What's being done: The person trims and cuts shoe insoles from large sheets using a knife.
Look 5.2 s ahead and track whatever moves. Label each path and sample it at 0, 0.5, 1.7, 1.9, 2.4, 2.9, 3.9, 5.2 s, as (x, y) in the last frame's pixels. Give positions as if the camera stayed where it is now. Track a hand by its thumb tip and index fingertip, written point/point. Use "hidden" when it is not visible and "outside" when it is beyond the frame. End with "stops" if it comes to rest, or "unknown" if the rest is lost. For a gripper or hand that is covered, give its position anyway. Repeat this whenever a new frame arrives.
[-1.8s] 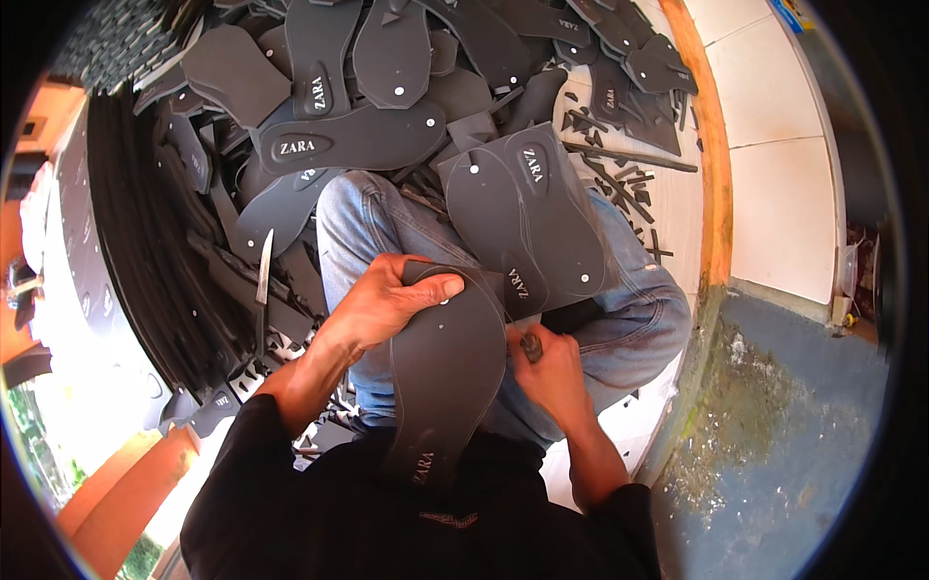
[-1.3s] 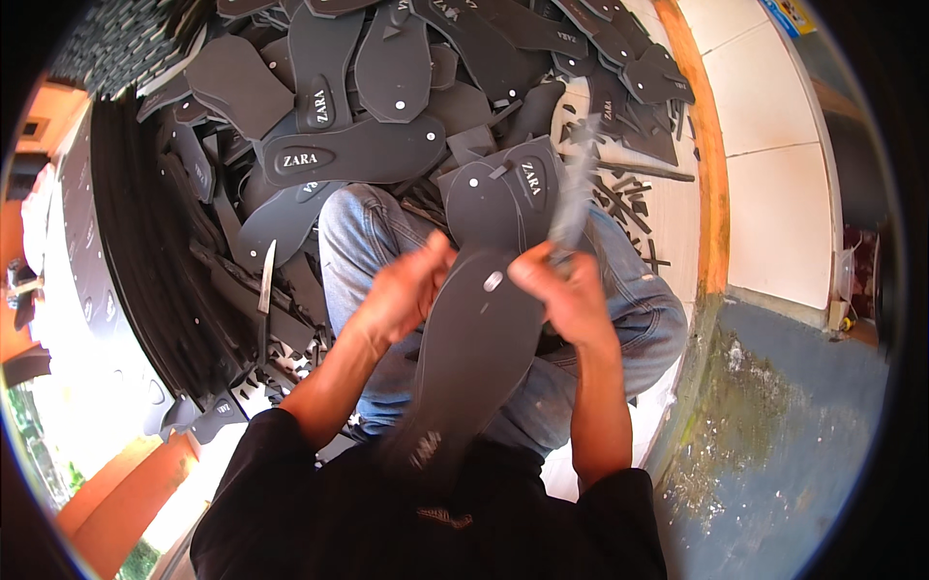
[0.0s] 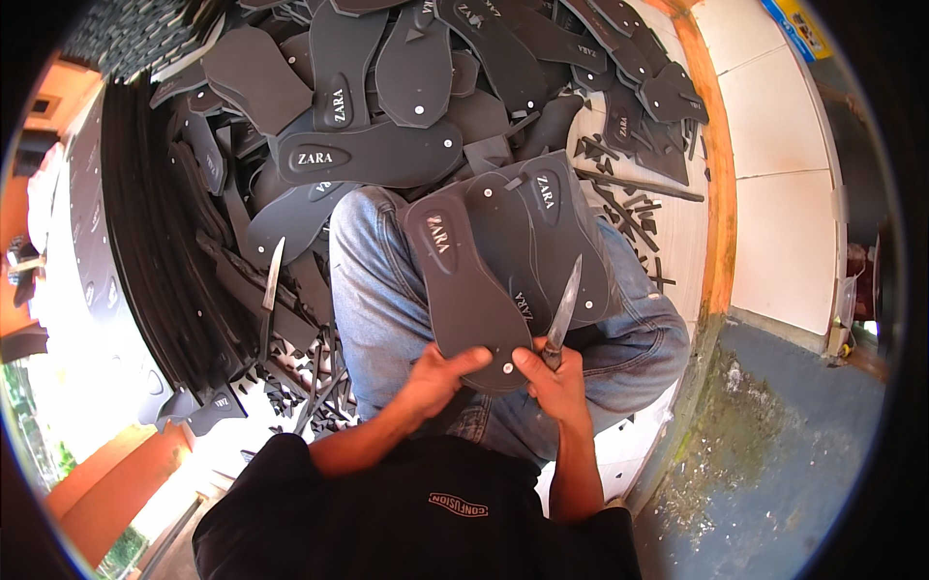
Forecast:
dark-handled cutting knife: (560, 319) (516, 358) (574, 363) (560, 360) (602, 328) (608, 308) (558, 407) (530, 380)
black ZARA insole: (467, 290) (443, 383) (495, 265) (482, 272) (334, 22) (289, 25) stops
black ZARA insole sheet piece: (540, 239) (540, 239) (540, 239) (540, 239) (540, 239) (530, 241) (535, 286) (498, 284)
left hand: (482, 345)/(485, 332) (462, 296)/(462, 305) (540, 329)/(537, 307) (525, 341)/(523, 318) (391, 79)/(395, 71) (505, 289)/(498, 290) (504, 324)/(505, 330) (482, 336)/(482, 351)
right hand: (519, 354)/(517, 361) (507, 364)/(525, 379) (566, 371)/(574, 393) (553, 369)/(557, 384) (576, 338)/(576, 360) (562, 322)/(561, 318) (545, 417)/(555, 433) (524, 381)/(527, 385)

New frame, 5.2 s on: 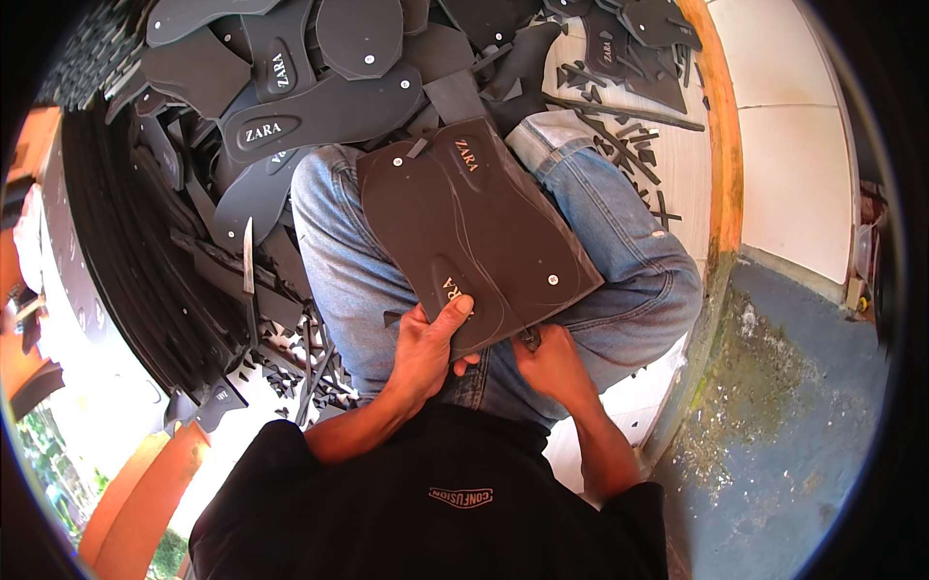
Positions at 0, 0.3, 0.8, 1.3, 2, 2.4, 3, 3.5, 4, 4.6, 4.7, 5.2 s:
dark-handled cutting knife: (527, 335) (519, 333) hidden hidden hidden hidden (467, 194) (501, 314) (478, 255) (580, 306) (580, 307) (552, 288)
black ZARA insole: hidden hidden hidden hidden hidden (417, 240) (372, 293) (397, 358) (413, 361) (466, 204) (469, 203) (428, 240)
black ZARA insole sheet piece: (473, 235) (474, 232) (480, 225) (478, 215) (470, 216) (486, 197) stops
left hand: (465, 295)/(468, 311) (467, 294)/(469, 310) (482, 284)/(485, 302) (487, 270)/(494, 286) (476, 273)/(480, 296) (452, 286)/(461, 310) (380, 372)/(393, 354) (385, 254)/(390, 267) (416, 261)/(411, 267) (527, 260)/(518, 245) (528, 261)/(519, 246) (500, 311)/(496, 289)
right hand: (521, 337)/(525, 340) (511, 328)/(511, 311) (480, 300)/(481, 283) (467, 265)/(469, 257) (453, 223)/(459, 228) (454, 204)/(463, 215) (410, 241)/(415, 259) (483, 315)/(509, 330) (458, 255)/(477, 257) (569, 317)/(580, 336) (568, 318)/(579, 336) (513, 280)/(525, 274)

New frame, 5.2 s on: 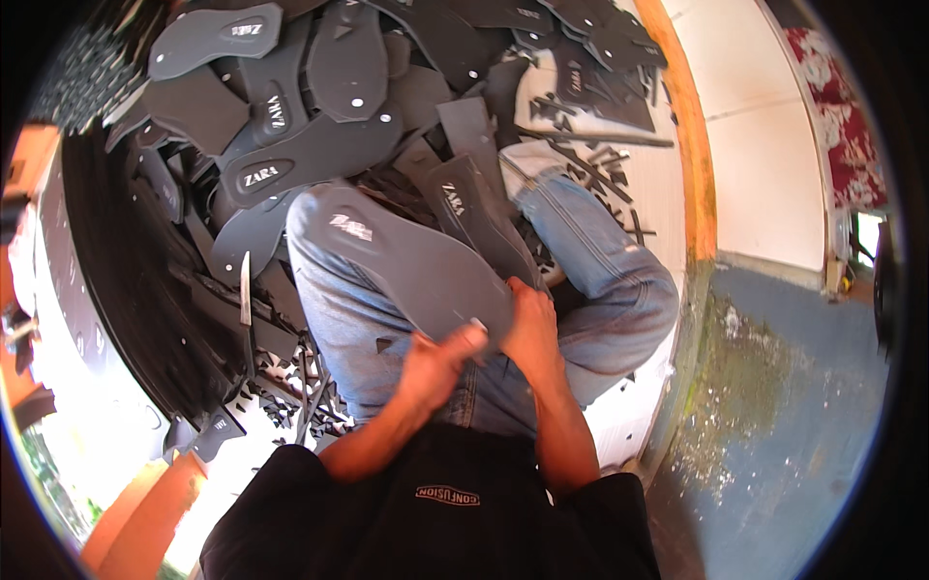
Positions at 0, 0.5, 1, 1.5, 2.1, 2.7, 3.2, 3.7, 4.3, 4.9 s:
dark-handled cutting knife: (530, 306) (494, 286) (466, 326) (482, 232) (585, 287) (535, 327) (557, 259) (584, 264) (575, 296) (547, 343)
black ZARA insole: (414, 268) (375, 291) (390, 372) (410, 376) (421, 246) (413, 267) (209, 153) (139, 163) stops
black ZARA insole sheet piece: (479, 217) (479, 217) (479, 217) (479, 217) (479, 217) (479, 217) (479, 217) (475, 235) (358, 209) (442, 262)
left hand: (483, 330)/(478, 311) (313, 253)/(327, 246) (362, 282)/(374, 287) (413, 294)/(426, 288) (476, 262)/(490, 267) (478, 294)/(481, 295) (282, 174)/(315, 155) (470, 275)/(452, 247) (421, 273)/(409, 254) (444, 282)/(446, 272)
right hand: (494, 302)/(505, 296) (455, 335)/(476, 349) (453, 334)/(484, 350) (446, 271)/(458, 281) (534, 300)/(536, 323) (526, 335)/(536, 347) (538, 275)/(543, 289) (532, 292)/(537, 284) (544, 315)/(542, 322) (541, 364)/(542, 356)

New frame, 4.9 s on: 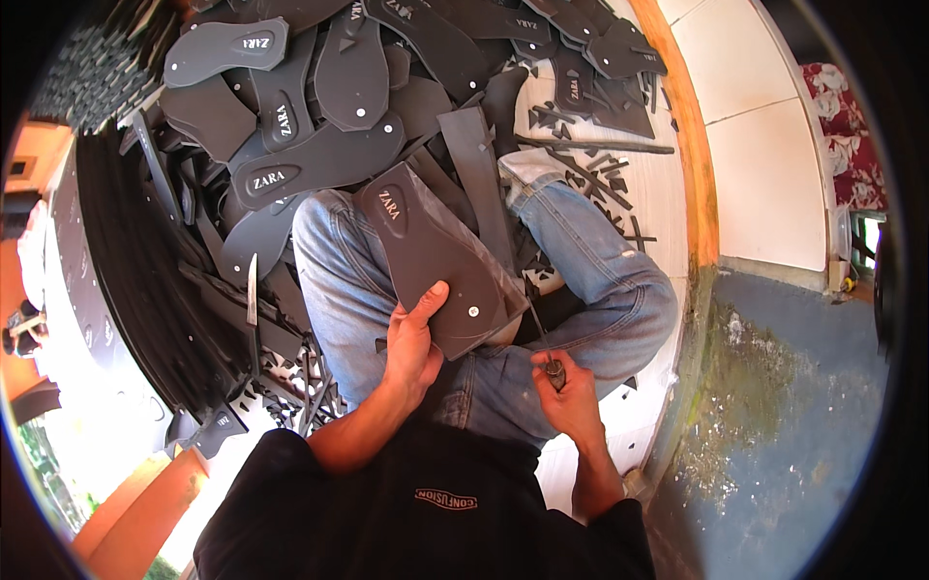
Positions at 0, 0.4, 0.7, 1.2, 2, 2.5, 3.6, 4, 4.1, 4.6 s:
dark-handled cutting knife: (546, 348) (549, 390) (536, 389) (514, 361) hidden hidden (483, 173) (526, 313) (542, 316) (502, 354)
black ZARA insole sheet piece: (436, 261) (441, 289) (428, 289) (417, 289) (409, 290) (414, 288) (392, 321) (372, 284) (354, 314) (390, 374)
left hand: (442, 284)/(445, 275) (447, 318)/(451, 307) (437, 329)/(440, 318) (431, 336)/(435, 322) (425, 341)/(434, 328) (433, 335)/(438, 326) (364, 332)/(387, 315) (291, 246)/(306, 234) (318, 244)/(323, 242) (407, 291)/(409, 295)
right hand: (540, 369)/(541, 361) (545, 398)/(544, 391) (532, 399)/(531, 395) (506, 367)/(509, 358) (498, 352)/(495, 336) (455, 314)/(449, 293) (471, 203)/(461, 224) (496, 342)/(504, 351) (497, 342)/(508, 358) (492, 358)/(508, 363)

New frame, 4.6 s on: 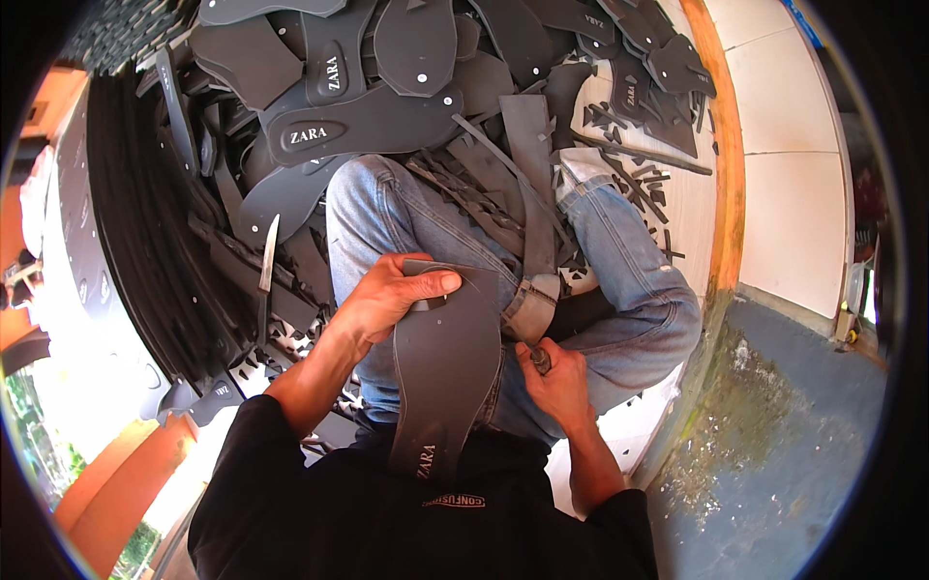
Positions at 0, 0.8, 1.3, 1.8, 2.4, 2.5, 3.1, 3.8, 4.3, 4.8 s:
dark-handled cutting knife: (533, 351) (577, 235) (597, 323) (581, 340) (569, 305) (549, 346) (536, 354) (621, 305) (582, 354) (585, 301)
black ZARA insole sheet piece: (441, 370) (493, 371) (488, 223) (492, 239) (472, 276) (454, 306) (448, 375) (460, 179) (506, 248) (477, 263)
left hand: (458, 278)/(455, 281) (483, 273)/(502, 290) (535, 273)/(528, 260) (535, 296)/(530, 277) (452, 256)/(455, 249) (423, 215)/(428, 216) (486, 279)/(476, 285) (506, 260)/(507, 239) (553, 316)/(554, 305) (512, 351)/(510, 333)
right hand: (522, 353)/(537, 360) (554, 266)/(551, 271) (579, 316)/(583, 339) (571, 346)/(578, 365) (528, 348)/(527, 351) (520, 374)/(526, 383) (523, 348)/(538, 365) (595, 314)/(595, 339) (573, 360)/(578, 374) (549, 326)/(540, 337)

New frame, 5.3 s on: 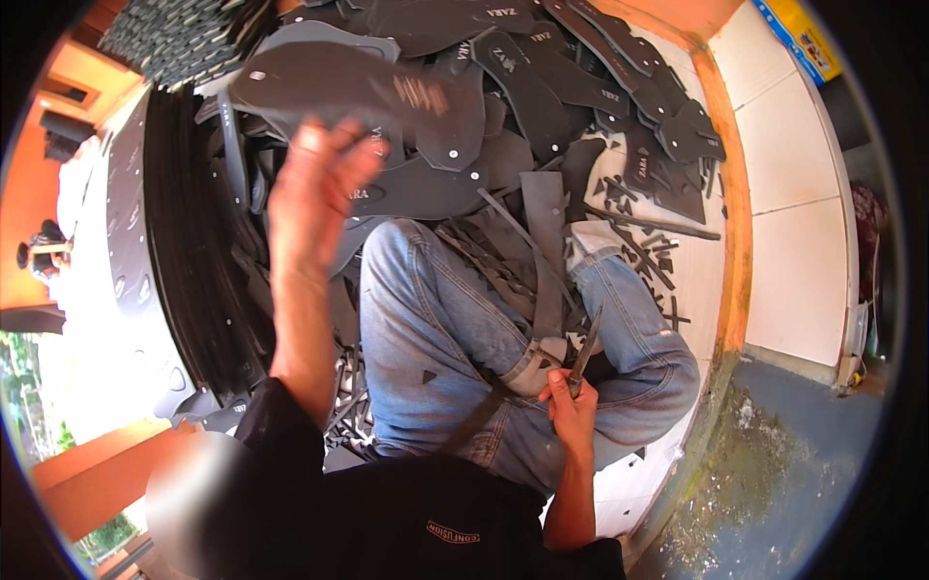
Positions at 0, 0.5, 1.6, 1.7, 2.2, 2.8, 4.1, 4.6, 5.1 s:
dark-handled cutting knife: (584, 358) (572, 319) (566, 335) (582, 334) (665, 326) (700, 304) (520, 337) (492, 344) (498, 344)
slim black-handled knife: (292, 319) (292, 319) (292, 319) (292, 319) (292, 319) (292, 319) (311, 303) (464, 342) (480, 317)
black ZARA insole sheet piece: (348, 90) (272, 46) stops
large black printed insole sheet: (131, 246) (131, 246) (295, 261) (289, 269) (329, 254) (575, 238) stops
left hand: (305, 150)/(329, 137) (122, 388)/(114, 396) (445, 334)/(447, 327) (494, 328)/(495, 329) (197, 353)/(209, 326) (514, 319)/(501, 297) (320, 337)/(316, 332) (441, 351)/(438, 332) (427, 359)/(422, 340)
right hand: (551, 375)/(545, 379) (542, 340)/(543, 348) (527, 348)/(522, 327) (542, 335)/(540, 321) (635, 324)/(647, 320) (689, 289)/(677, 284) (520, 367)/(521, 354) (519, 365)/(508, 372) (509, 365)/(498, 376)

